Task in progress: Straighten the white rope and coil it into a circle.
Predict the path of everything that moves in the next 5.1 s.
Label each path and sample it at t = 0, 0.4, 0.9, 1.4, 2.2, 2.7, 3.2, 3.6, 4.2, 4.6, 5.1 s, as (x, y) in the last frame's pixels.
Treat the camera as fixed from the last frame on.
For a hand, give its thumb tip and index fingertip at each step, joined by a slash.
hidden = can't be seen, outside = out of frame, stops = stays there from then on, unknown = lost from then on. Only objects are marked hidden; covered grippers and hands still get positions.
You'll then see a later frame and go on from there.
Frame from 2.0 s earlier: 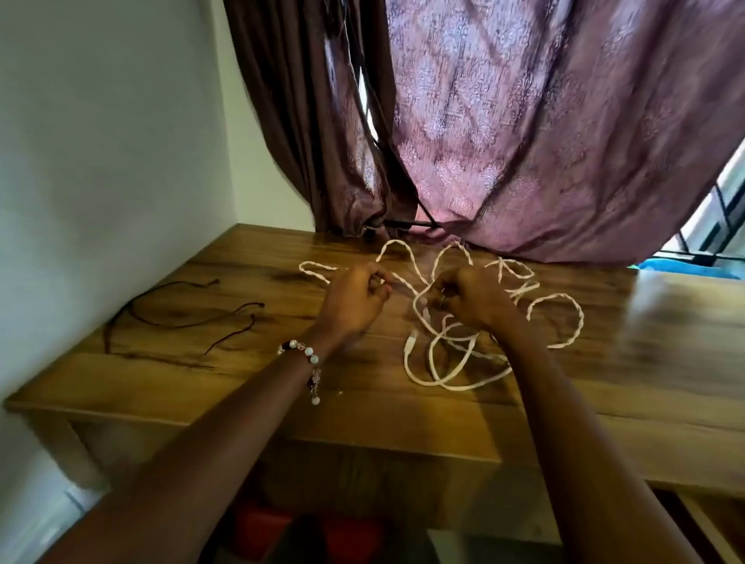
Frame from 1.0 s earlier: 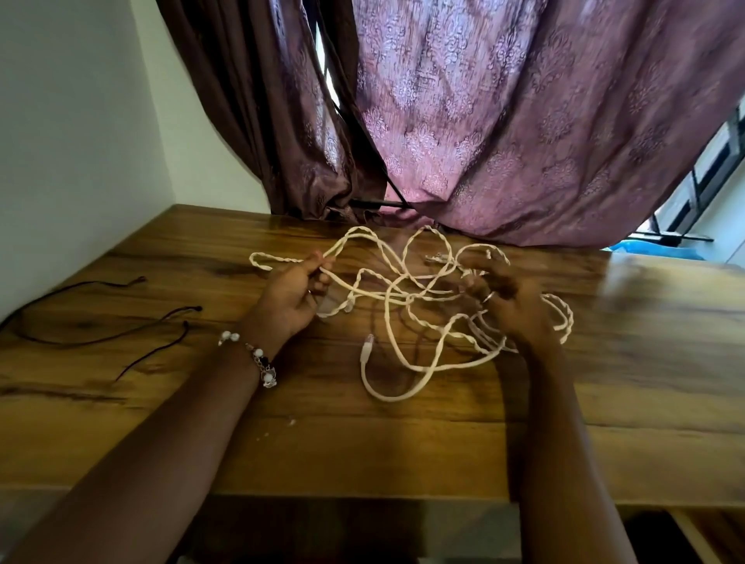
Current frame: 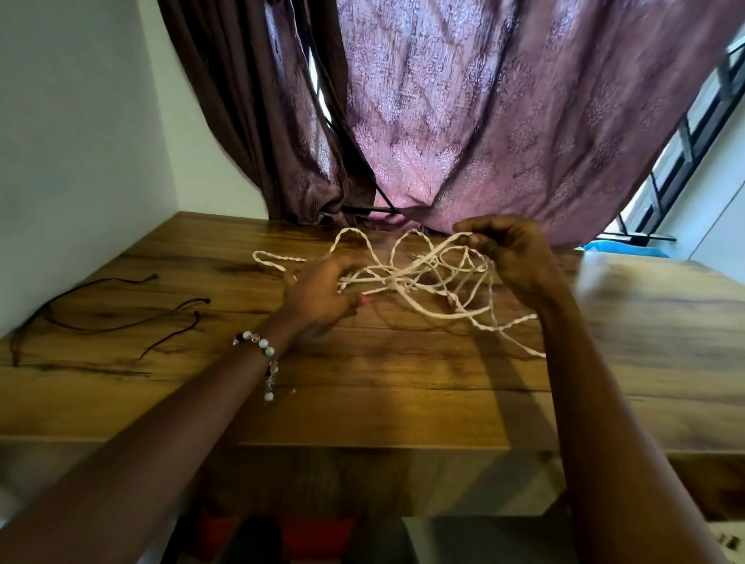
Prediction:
smooth white cable: (410, 279) (396, 302) (362, 290) (401, 314) (404, 248) (385, 234) (374, 232) (392, 239) (417, 275) (407, 278) (398, 288)
twisted white cable: (448, 273) (444, 284) (428, 278) (420, 269) (438, 290) (433, 275) (433, 267) (448, 224) (426, 189) (418, 216) (397, 226)
left hand: (373, 297)/(377, 268) (374, 245)/(377, 249) (330, 210)/(341, 228) (397, 319)/(390, 309) (329, 151)/(345, 176) (292, 186)/(311, 189) (301, 192)/(308, 188) (311, 201)/(320, 201) (413, 210)/(421, 214) (402, 164)/(409, 174) (357, 164)/(376, 172)
right hand: (468, 242)/(460, 225) (456, 253)/(464, 240) (467, 321)/(451, 320) (440, 320)/(432, 316) (479, 297)/(475, 293) (496, 265)/(499, 249) (467, 231)/(459, 244) (553, 156)/(542, 139) (522, 149)/(517, 139) (425, 267)/(420, 241) (418, 272)/(420, 256)

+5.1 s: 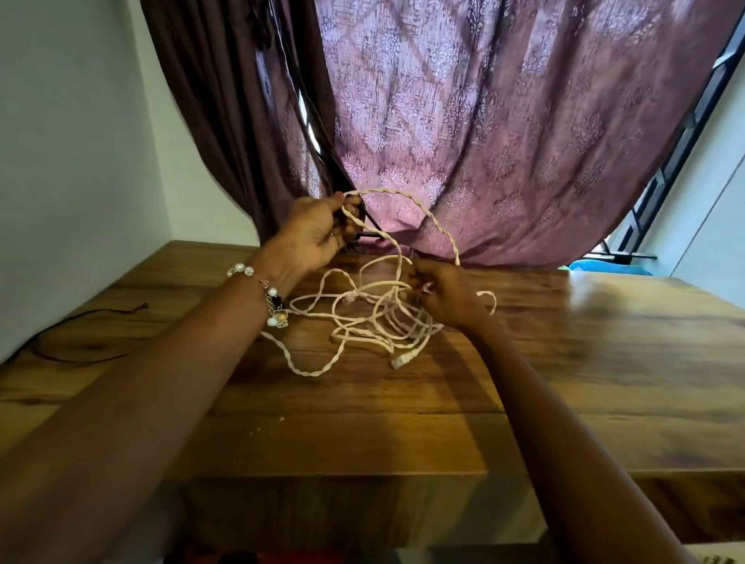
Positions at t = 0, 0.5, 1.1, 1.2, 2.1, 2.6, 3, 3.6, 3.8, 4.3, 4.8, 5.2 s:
smooth white cable: (384, 314) (421, 303) (446, 302) (442, 304) (403, 313) (386, 306) (372, 293) (440, 218) (439, 207) (401, 229) (338, 247) (310, 282)
twisted white cable: (378, 256) (370, 293) (372, 333) (372, 333) (377, 299) (351, 306) (338, 305) (367, 342) (373, 339) (451, 347) (475, 333) (475, 333)
left hand: (342, 196)/(359, 204) (302, 201)/(304, 192) (313, 268)/(298, 253) (402, 277)/(400, 261) (381, 216)/(383, 223) (331, 214)/(332, 219) (311, 230)/(309, 233) (304, 297)/(304, 297) (346, 320)/(345, 323) (430, 339)/(425, 333) (324, 240)/(358, 268) (270, 258)/(291, 266)
right hand: (403, 297)/(405, 282) (470, 282)/(474, 281) (502, 247)/(501, 239) (504, 250)/(498, 235) (445, 245)/(447, 237) (396, 292)/(428, 274) (360, 335)/(375, 328) (496, 195)/(480, 204) (496, 184)/(479, 188) (439, 181)/(425, 184) (344, 287)/(342, 279) (367, 342)/(380, 325)

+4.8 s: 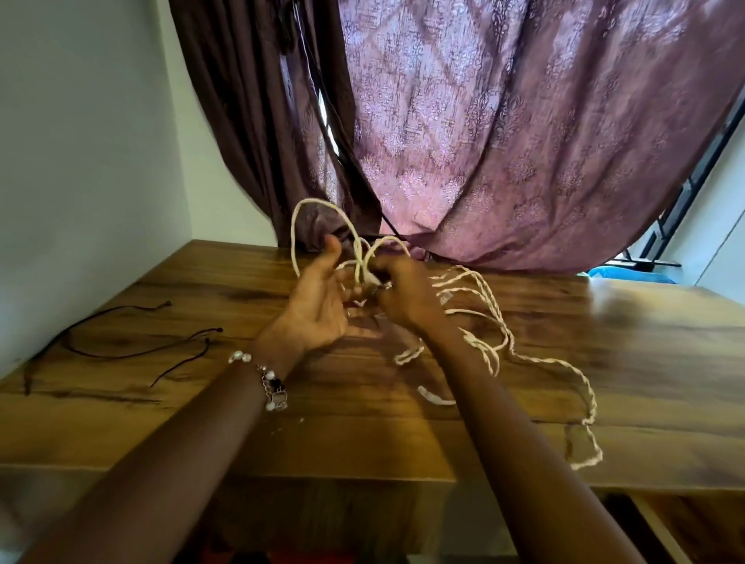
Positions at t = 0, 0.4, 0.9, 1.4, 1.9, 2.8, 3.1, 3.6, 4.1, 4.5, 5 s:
smooth white cable: (359, 250) (329, 284) (314, 249) (310, 271) (322, 287) (302, 294) (308, 294) (313, 300) (327, 310) (327, 310) (317, 300)
twisted white cable: (501, 343) (501, 343) (502, 318) (470, 304) (508, 328) (504, 329) (502, 329) (499, 336) (502, 334) (510, 332) (529, 330)
left hand: (346, 244)/(378, 272) (290, 260)/(311, 268) (283, 214)/(309, 226) (286, 233)/(299, 237) (303, 265)/(307, 261) (284, 264)/(297, 259) (292, 263)/(307, 262) (314, 265)/(325, 269) (334, 275)/(328, 283) (317, 277)/(323, 285) (285, 264)/(295, 268)
right hand: (364, 290)/(362, 282) (384, 346)/(398, 329) (427, 282)/(451, 254) (419, 211)/(417, 201) (417, 303)/(400, 286) (415, 323)/(414, 285) (405, 287)/(410, 278) (354, 319)/(346, 310) (338, 322)/(318, 293) (384, 292)/(371, 292) (482, 245)/(481, 248)

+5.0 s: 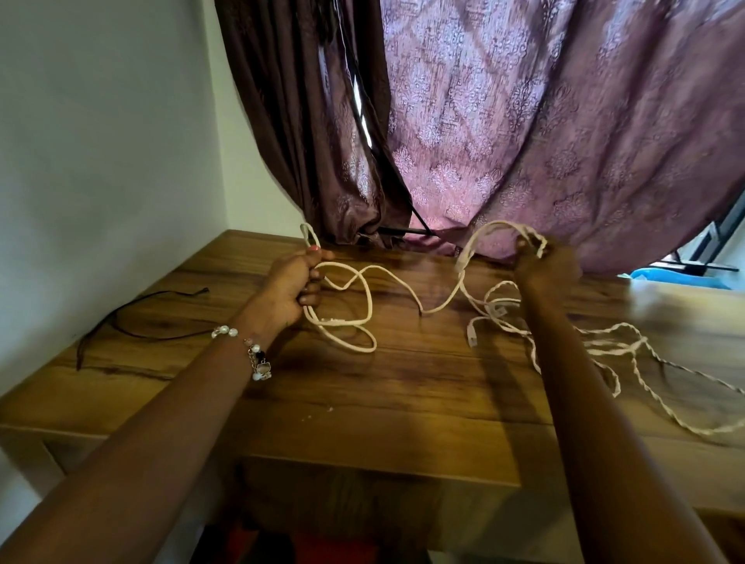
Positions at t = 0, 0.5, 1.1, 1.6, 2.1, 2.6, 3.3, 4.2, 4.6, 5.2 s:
smooth white cable: (349, 291) (379, 302) (404, 303) (395, 295) (374, 250) (383, 310) (388, 307) (392, 278) (396, 280) (388, 295)
twisted white cable: (570, 331) (588, 342) (593, 344) (594, 345) (604, 351) (560, 332) stops
left hand: (319, 254)/(330, 259) (369, 254)/(382, 274) (430, 285)/(428, 269) (399, 253)/(406, 263) (358, 214)/(366, 216) (366, 251)/(376, 274) (378, 245)/(380, 246) (355, 290)/(343, 301) (331, 235)/(354, 239) (322, 228)/(352, 229)
right hand: (522, 241)/(520, 244) (517, 258)/(517, 227) (437, 259)/(432, 247) (455, 324)/(454, 282) (486, 300)/(484, 287) (439, 312)/(425, 302) (404, 253)/(405, 252) (453, 255)/(449, 257) (451, 226)/(448, 214) (393, 297)/(399, 288)

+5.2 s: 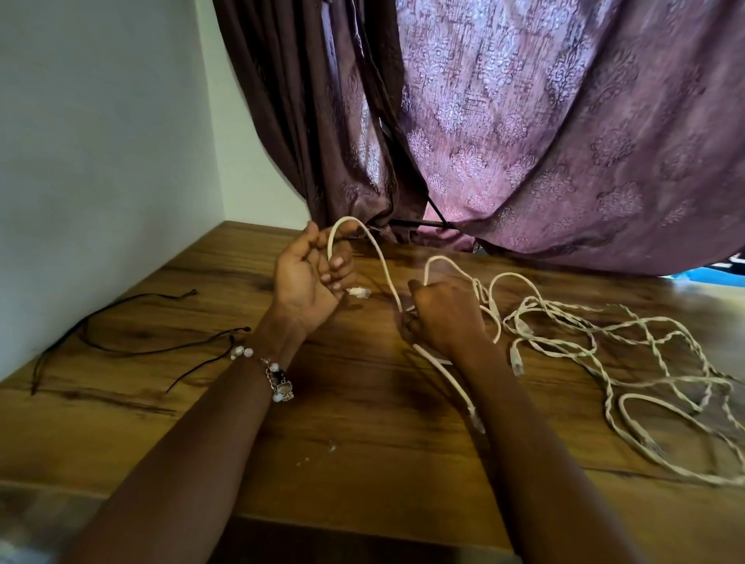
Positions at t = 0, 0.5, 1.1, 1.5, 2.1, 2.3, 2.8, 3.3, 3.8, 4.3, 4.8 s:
smooth white cable: (402, 305) (380, 305) (375, 290) (376, 290) (388, 287) (387, 291) (384, 303) (415, 258) (391, 293) (385, 293) (392, 280)
left hand: (324, 225)/(360, 228) (372, 270)/(387, 257) (340, 243)/(361, 259) (330, 233)/(345, 258) (270, 218)/(292, 224) (280, 217)/(305, 226) (345, 224)/(365, 239) (307, 209)/(336, 220) (274, 206)/(306, 194) (373, 266)/(387, 263) (350, 250)/(366, 245)
right hand: (407, 305)/(413, 295) (371, 300)/(359, 287) (448, 257)/(431, 228) (436, 247)/(434, 240) (458, 300)/(438, 305) (471, 306)/(441, 312) (381, 288)/(361, 270) (412, 278)/(424, 251) (388, 306)/(391, 295) (387, 294)/(399, 286) (394, 292)/(452, 227)

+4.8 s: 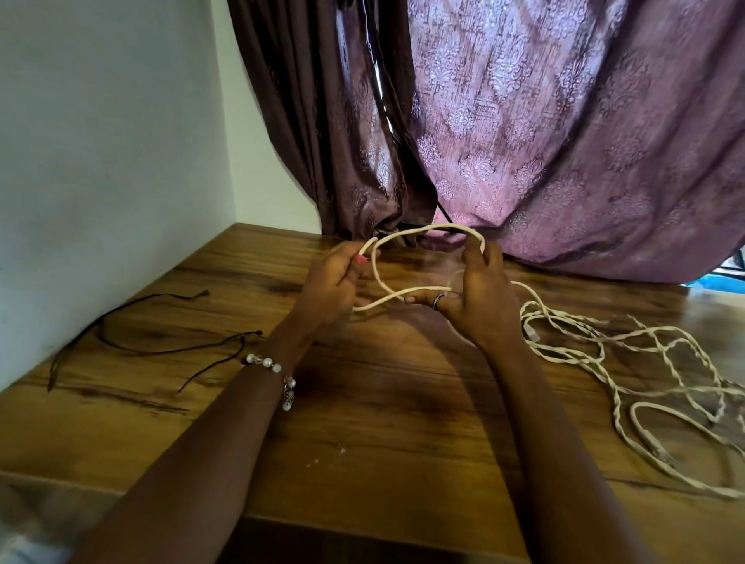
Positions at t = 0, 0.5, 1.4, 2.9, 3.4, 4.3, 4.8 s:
smooth white cable: (402, 285) (434, 297) (383, 273) (394, 313) (407, 292) (374, 270) (365, 316)
left hand: (360, 255)/(376, 249) (386, 272)/(385, 293) (332, 241)/(340, 252) (390, 283)/(401, 293) (389, 279)/(397, 287) (333, 235)/(340, 255) (361, 248)/(376, 265)
right hand: (404, 296)/(462, 233) (459, 244)/(483, 258) (420, 308)/(412, 253) (403, 295)/(397, 278) (428, 270)/(451, 259) (453, 280)/(453, 255) (402, 328)/(400, 322)

